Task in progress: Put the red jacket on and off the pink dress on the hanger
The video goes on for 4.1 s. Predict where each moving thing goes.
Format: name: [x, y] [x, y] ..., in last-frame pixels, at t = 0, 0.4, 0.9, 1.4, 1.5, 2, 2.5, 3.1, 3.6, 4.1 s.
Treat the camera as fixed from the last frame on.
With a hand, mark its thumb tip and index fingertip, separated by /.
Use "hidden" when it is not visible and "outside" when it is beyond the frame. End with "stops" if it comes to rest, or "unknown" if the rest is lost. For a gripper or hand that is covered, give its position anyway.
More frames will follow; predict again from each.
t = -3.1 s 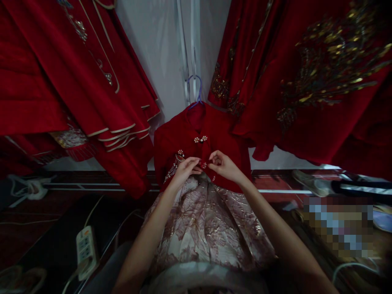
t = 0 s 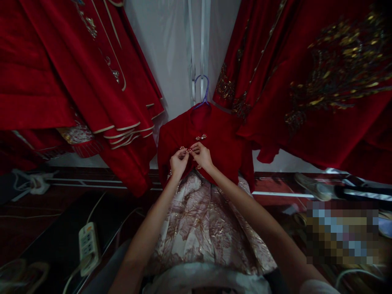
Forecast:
left hand: [187, 153]/[187, 149] [186, 153]/[186, 150] [189, 174]/[183, 167] [197, 176]/[191, 172] [196, 176]/[191, 172] [196, 178]/[194, 174] stops
right hand: [191, 151]/[192, 149] [190, 151]/[191, 149] [205, 168]/[203, 164] [203, 175]/[207, 172] [204, 174]/[209, 173] [199, 174]/[199, 173] [200, 175]/[200, 174] [201, 174]/[201, 174] [210, 168]/[207, 164] [201, 176]/[199, 172]

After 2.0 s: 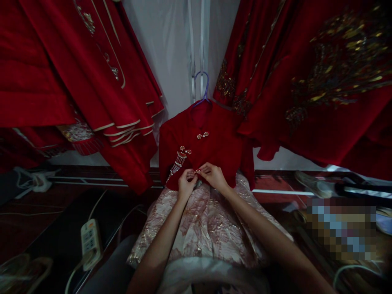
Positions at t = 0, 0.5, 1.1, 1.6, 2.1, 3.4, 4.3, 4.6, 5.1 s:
red jacket: [206, 146] [206, 146] [206, 146] [206, 145] [206, 145] [212, 145] [217, 147] [218, 146] [208, 120]
left hand: [196, 176]/[194, 171] [196, 174]/[196, 171] [197, 177]/[196, 173] [196, 175]/[194, 171] [197, 174]/[194, 173] [201, 145]/[200, 144] [208, 136]/[208, 137] [205, 133]/[205, 130] [165, 125]/[163, 112]
right hand: [199, 172]/[199, 171] [200, 172]/[200, 171] [201, 172]/[201, 171] [210, 165]/[207, 161] [201, 173]/[199, 170] [216, 177]/[214, 173] [235, 172]/[230, 170] [215, 139]/[214, 135] [221, 122]/[231, 117]

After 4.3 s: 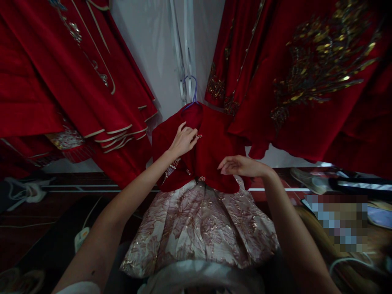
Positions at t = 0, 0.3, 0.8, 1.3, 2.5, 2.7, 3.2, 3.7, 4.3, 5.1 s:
red jacket: [203, 149] [201, 149] [195, 123] [194, 128] [239, 175] stops
pink brocade dress: [200, 220] [200, 220] [200, 220] [200, 220] [200, 204] [202, 205] [202, 203] [202, 201] stops
left hand: [198, 139]/[199, 139] [195, 135]/[195, 132] [156, 129]/[153, 117] [157, 130]/[158, 133] [177, 145]/[177, 148] [197, 145]/[197, 147] [195, 155]/[195, 156] [196, 155]/[196, 156] [158, 128]/[160, 129] [151, 136]/[153, 137]
right hand: [224, 173]/[220, 171] [204, 141]/[203, 137] [210, 124]/[220, 118] [234, 117]/[234, 124] [230, 146]/[230, 148] [229, 145]/[228, 147] [253, 136]/[252, 138] [245, 124]/[245, 126] [232, 116]/[232, 123] [232, 114]/[233, 123]

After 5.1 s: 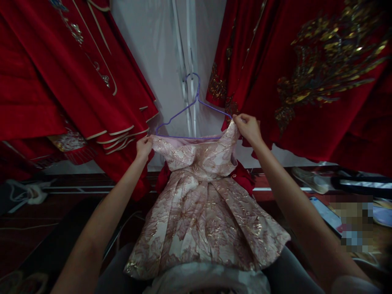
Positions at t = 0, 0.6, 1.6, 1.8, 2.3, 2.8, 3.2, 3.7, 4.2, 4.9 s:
red jacket: [242, 176] [242, 176] [175, 164] [158, 161] [173, 154] [167, 151] [194, 126] [198, 125] [199, 125] [200, 150]
pink brocade dress: [204, 200] [204, 198] [206, 199] [206, 198] [205, 200] [201, 219] stops
left hand: [153, 136]/[154, 137] [170, 124]/[171, 124] unknown
right hand: [235, 115]/[236, 123] [235, 111]/[236, 118] [232, 108]/[234, 116] [232, 108]/[234, 115] [225, 112]/[231, 120] [198, 134]/[203, 136] [209, 116]/[213, 112] [246, 123]/[245, 114] [222, 122]/[228, 121] [196, 142]/[197, 135]

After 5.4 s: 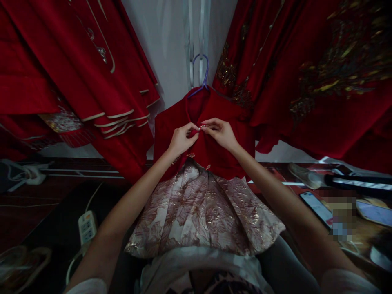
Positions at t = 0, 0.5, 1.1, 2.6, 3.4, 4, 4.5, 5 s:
red jacket: [205, 140] [206, 140] [207, 130] [205, 134] stops
left hand: [198, 134]/[200, 131] [201, 133]/[202, 133] [199, 133]/[206, 133] [176, 144]/[180, 143] [179, 151]/[178, 149] [188, 161]/[185, 153] [196, 169]/[191, 165] [195, 170]/[194, 166]
right hand: [203, 129]/[201, 124] [203, 130]/[201, 123] [206, 150]/[208, 127] [186, 145]/[183, 142] [194, 149]/[191, 147] [203, 166]/[202, 160] [201, 167]/[204, 163] [198, 166]/[200, 165]

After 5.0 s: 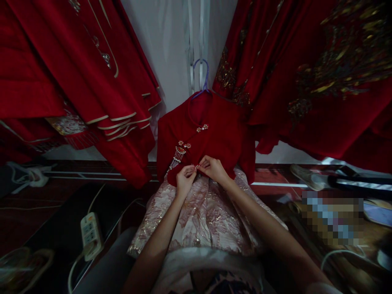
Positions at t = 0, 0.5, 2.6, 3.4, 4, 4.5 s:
left hand: [196, 171]/[194, 168] [192, 170]/[190, 166] [188, 171]/[189, 167] [195, 172]/[196, 164] [194, 168]/[194, 167] [184, 146]/[185, 146]

